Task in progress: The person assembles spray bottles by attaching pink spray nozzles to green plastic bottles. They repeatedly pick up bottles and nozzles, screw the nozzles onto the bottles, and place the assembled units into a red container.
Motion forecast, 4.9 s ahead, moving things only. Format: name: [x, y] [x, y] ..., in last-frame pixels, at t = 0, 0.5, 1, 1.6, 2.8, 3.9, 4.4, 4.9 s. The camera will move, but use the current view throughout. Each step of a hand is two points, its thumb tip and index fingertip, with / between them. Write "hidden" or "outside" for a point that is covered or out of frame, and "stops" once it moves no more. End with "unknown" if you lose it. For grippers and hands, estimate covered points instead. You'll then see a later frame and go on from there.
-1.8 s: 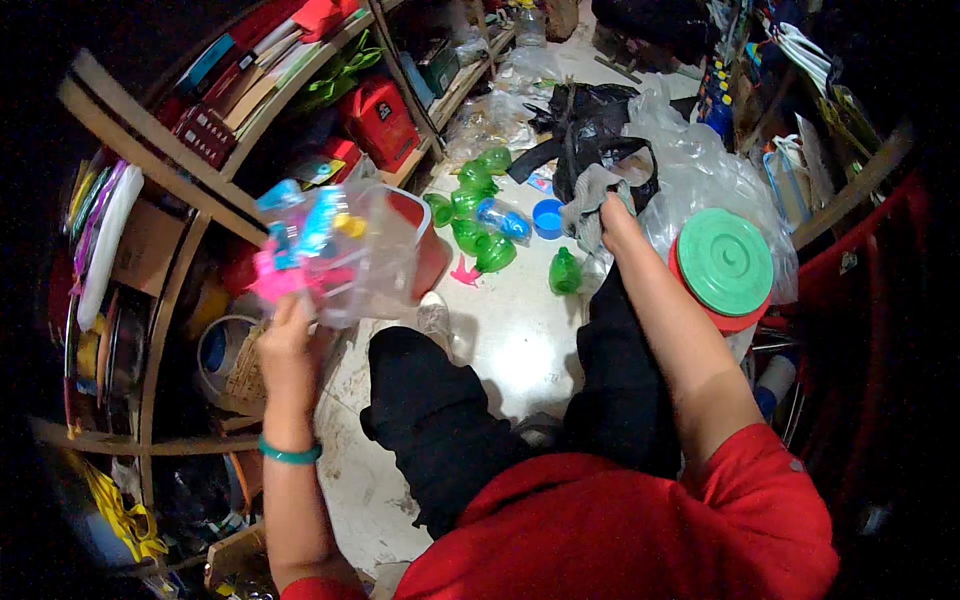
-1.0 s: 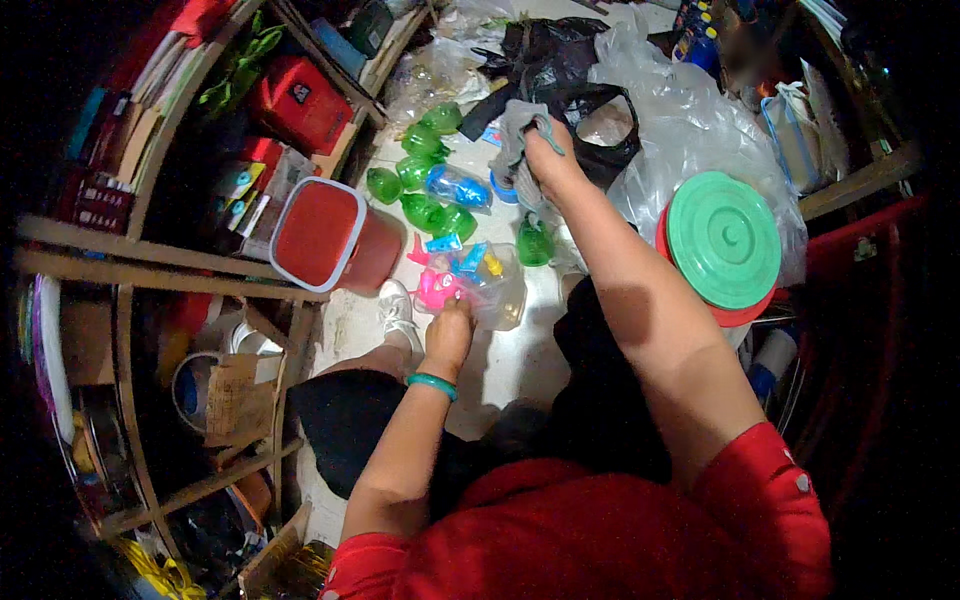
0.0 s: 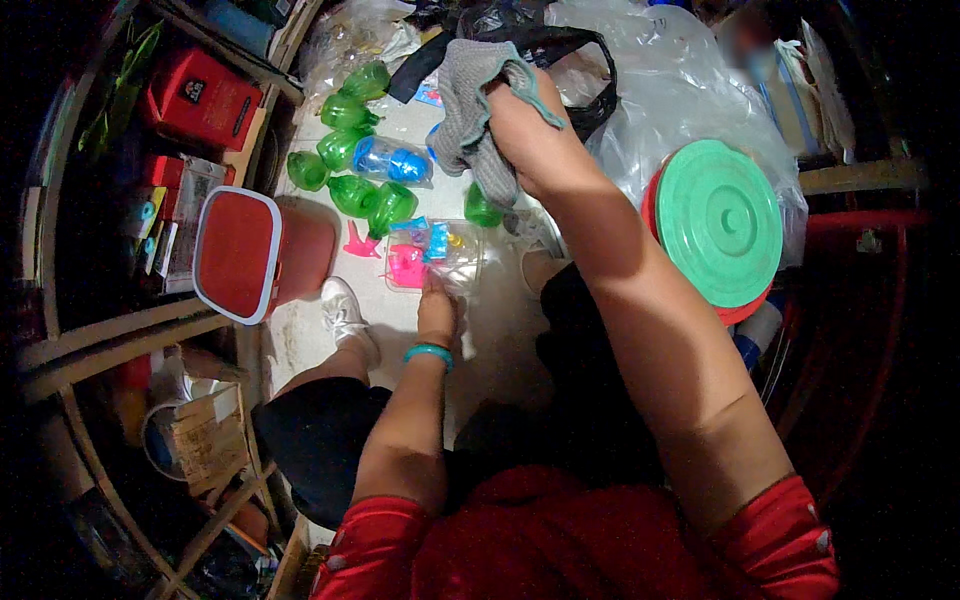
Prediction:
gray cleaning cloth: [474, 108] [501, 87] [484, 85] [648, 111] [728, 216] stops
green plastic bottle: [483, 206] [483, 206] [483, 206] [483, 206] [483, 206] [482, 199] [334, 220] [266, 248]
left hand: [446, 291]/[433, 265] [439, 285]/[437, 279] [314, 229]/[322, 210] [307, 177]/[316, 165] [230, 185]/[246, 171] [233, 224]/[246, 215] [264, 217]/[267, 195] [203, 225]/[219, 208]
right hand: [470, 65]/[456, 72] [494, 66]/[480, 54] [487, 73]/[475, 60] [666, 90]/[662, 82] [445, 243]/[452, 236] [479, 199]/[507, 188] [368, 273]/[367, 182] [344, 249]/[346, 213]

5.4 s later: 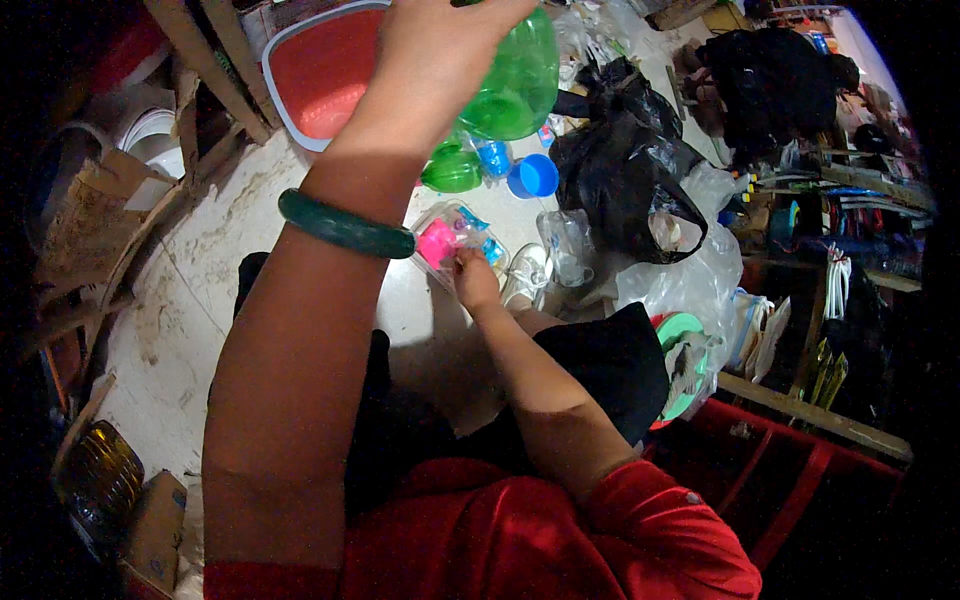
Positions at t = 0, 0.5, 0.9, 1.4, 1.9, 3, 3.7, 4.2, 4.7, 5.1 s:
green plastic bottle: [511, 75] [507, 73] [508, 73] [510, 75] [546, 152] [571, 190] [553, 188] [541, 191] [539, 181] [533, 181]
pink spray nozzle: hidden hidden hidden [484, 222] [639, 128] [650, 123] [639, 130] [644, 125] [643, 117] [628, 113]
left hand: outside outside outside [529, 5]/[508, 8] [578, 107]/[557, 94] [601, 184]/[593, 136] [586, 173]/[585, 134] [590, 172]/[578, 132] [592, 157]/[572, 116] [582, 169]/[567, 129]
right hand: [456, 267]/[453, 256] [435, 243]/[439, 229] [439, 255]/[439, 236] [496, 216]/[496, 199] [669, 164]/[659, 146] [636, 166]/[636, 137] [614, 150]/[613, 132] [622, 154]/[618, 135] [637, 144]/[621, 127] [604, 145]/[603, 127]

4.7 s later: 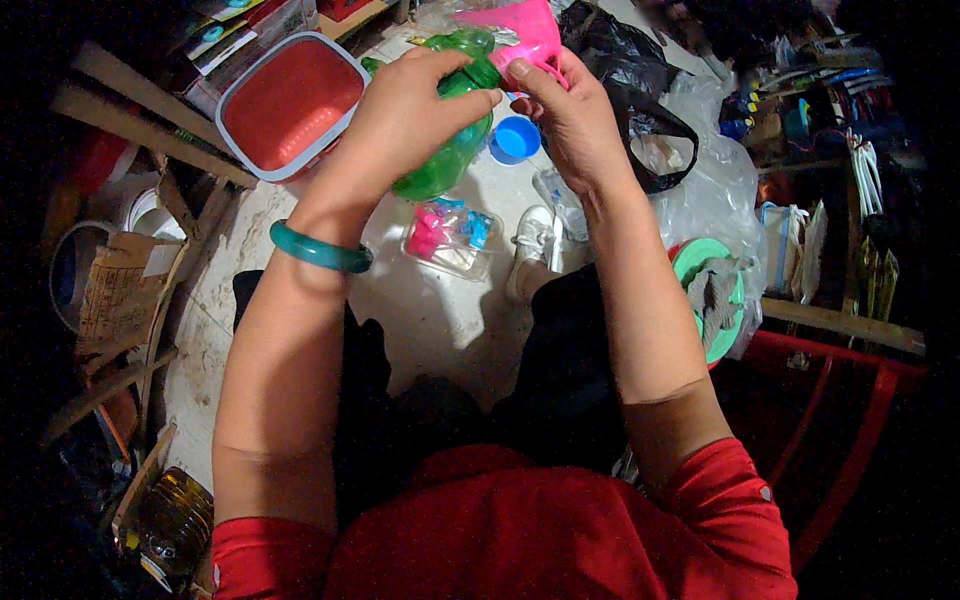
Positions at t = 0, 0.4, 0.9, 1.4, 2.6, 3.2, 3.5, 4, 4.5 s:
green plastic bottle: [447, 138] [438, 140] [479, 208] [481, 202] [444, 171] [452, 152] [458, 143] [457, 145] [469, 143]
pink spray nozzle: [522, 33] [508, 37] [520, 101] [526, 96] [485, 62] [495, 50] [497, 44] [494, 30] [515, 38]
left hand: [490, 95]/[465, 65] [483, 110]/[464, 79] [522, 162]/[495, 145] [516, 152]/[500, 137] [462, 118]/[451, 97] [469, 109]/[448, 81] [471, 101]/[450, 68] [467, 86]/[450, 55] [485, 90]/[466, 59]
right hand: [521, 61]/[511, 54] [490, 78]/[495, 62] [516, 130]/[517, 118] [508, 119]/[513, 120] [456, 92]/[468, 96] [466, 85]/[474, 81] [468, 77]/[478, 77] [479, 76]/[482, 67] [523, 58]/[538, 39]

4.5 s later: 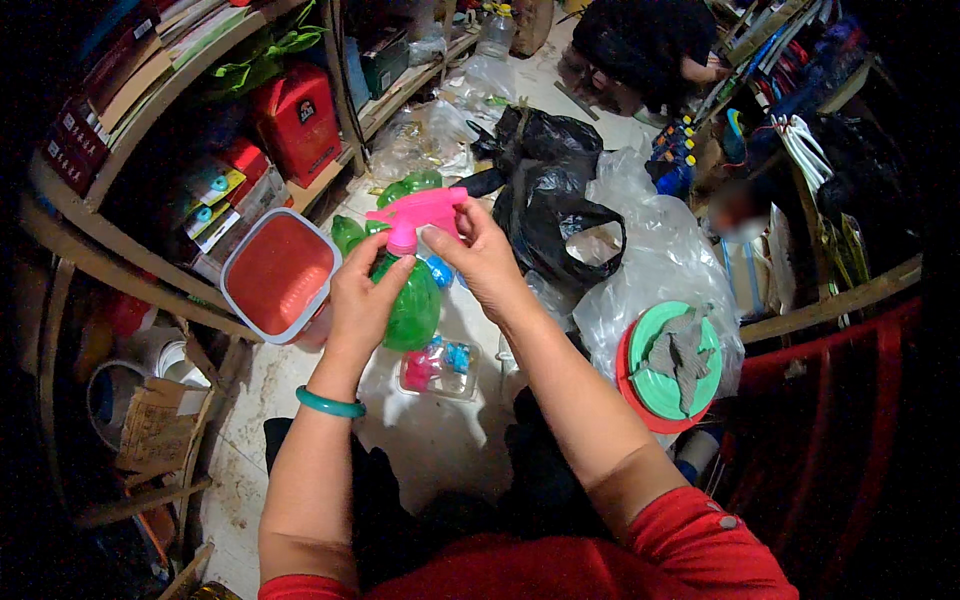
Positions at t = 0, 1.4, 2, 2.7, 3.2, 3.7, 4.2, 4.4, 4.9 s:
pink spray nozzle: [420, 213] [410, 240] [393, 214] [413, 216] [408, 218] [418, 215] [422, 218] stops
left hand: [410, 261]/[393, 236] [422, 274]/[398, 243] [416, 263]/[402, 241] [420, 266]/[399, 251] [412, 262]/[396, 244] [416, 264]/[396, 246] [419, 272]/[401, 255] [418, 272]/[395, 261] [427, 275]/[413, 249]
right hand: [427, 231]/[441, 204] [408, 256]/[409, 232] [415, 243]/[409, 233] [403, 246]/[415, 233] [409, 244]/[407, 233] [411, 246]/[404, 243] stops

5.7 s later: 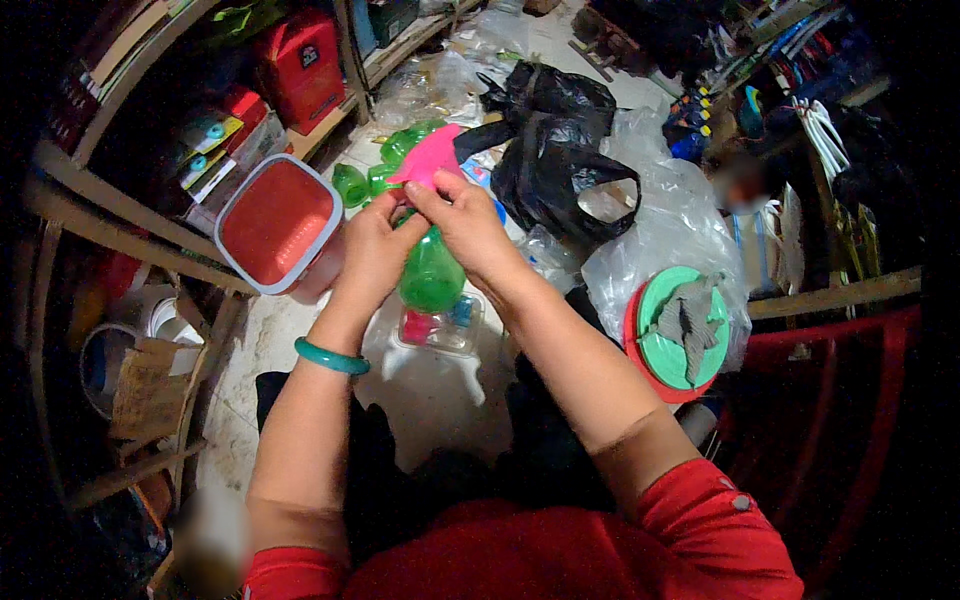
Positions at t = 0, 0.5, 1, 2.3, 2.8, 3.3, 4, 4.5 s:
gray cleaning cloth: [687, 319] [687, 319] [681, 308] [472, 168] [458, 198] [439, 197] [412, 206] [442, 213]
green plastic bottle: [430, 270] [410, 233] [401, 203] [394, 193] [423, 222] [415, 223] [400, 236] [392, 216]
pink spray nozzle: [429, 159] [356, 141] [320, 144] [298, 154] [370, 142] [368, 141] [382, 141] [323, 131]
left hand: [426, 214]/[418, 193] [368, 176]/[372, 174] [342, 161]/[357, 162] [342, 162]/[331, 155] [406, 186]/[388, 157] [400, 188]/[389, 159] [396, 193]/[385, 162] [329, 167]/[345, 153]
right hand: [412, 188]/[408, 194] [576, 203]/[573, 191] [696, 312]/[708, 305] [490, 165]/[493, 155] [441, 164]/[429, 158] [435, 181]/[429, 159] [420, 200]/[414, 164] [442, 186]/[429, 163]

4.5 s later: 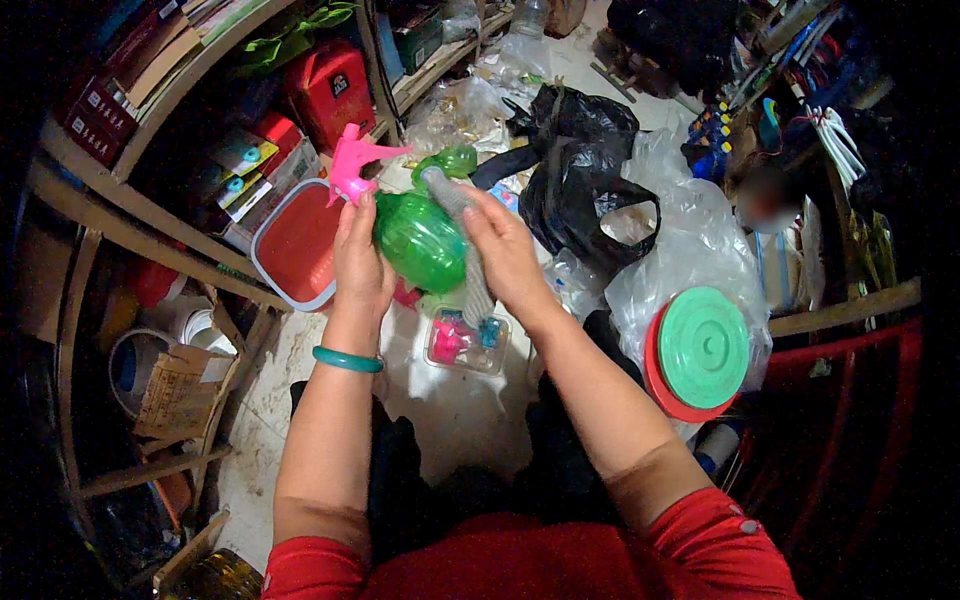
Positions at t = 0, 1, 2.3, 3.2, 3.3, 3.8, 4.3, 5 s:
gray cleaning cloth: [465, 240] [467, 268] [502, 225] [467, 191] [462, 194] [434, 219] [467, 190] [472, 197]
green plastic bottle: [420, 242] [425, 276] [433, 271] [445, 311] [444, 313] [435, 316] stops
pink spray nozzle: [355, 162] [395, 179] [378, 189] [397, 203] [397, 204] [407, 192] [416, 221] [421, 223]
left hand: [362, 196]/[376, 182] [395, 201]/[408, 201] [410, 204]/[401, 181] [437, 232]/[434, 209] [437, 241]/[435, 219] [432, 246]/[433, 226] [453, 246]/[449, 222] [452, 249]/[442, 227]
right hand: [466, 215]/[454, 193] [442, 226]/[435, 211] [479, 200]/[480, 172] [443, 234]/[439, 203] [438, 241]/[431, 212] [426, 264]/[414, 239] [451, 229]/[445, 201] [461, 219]/[456, 195]

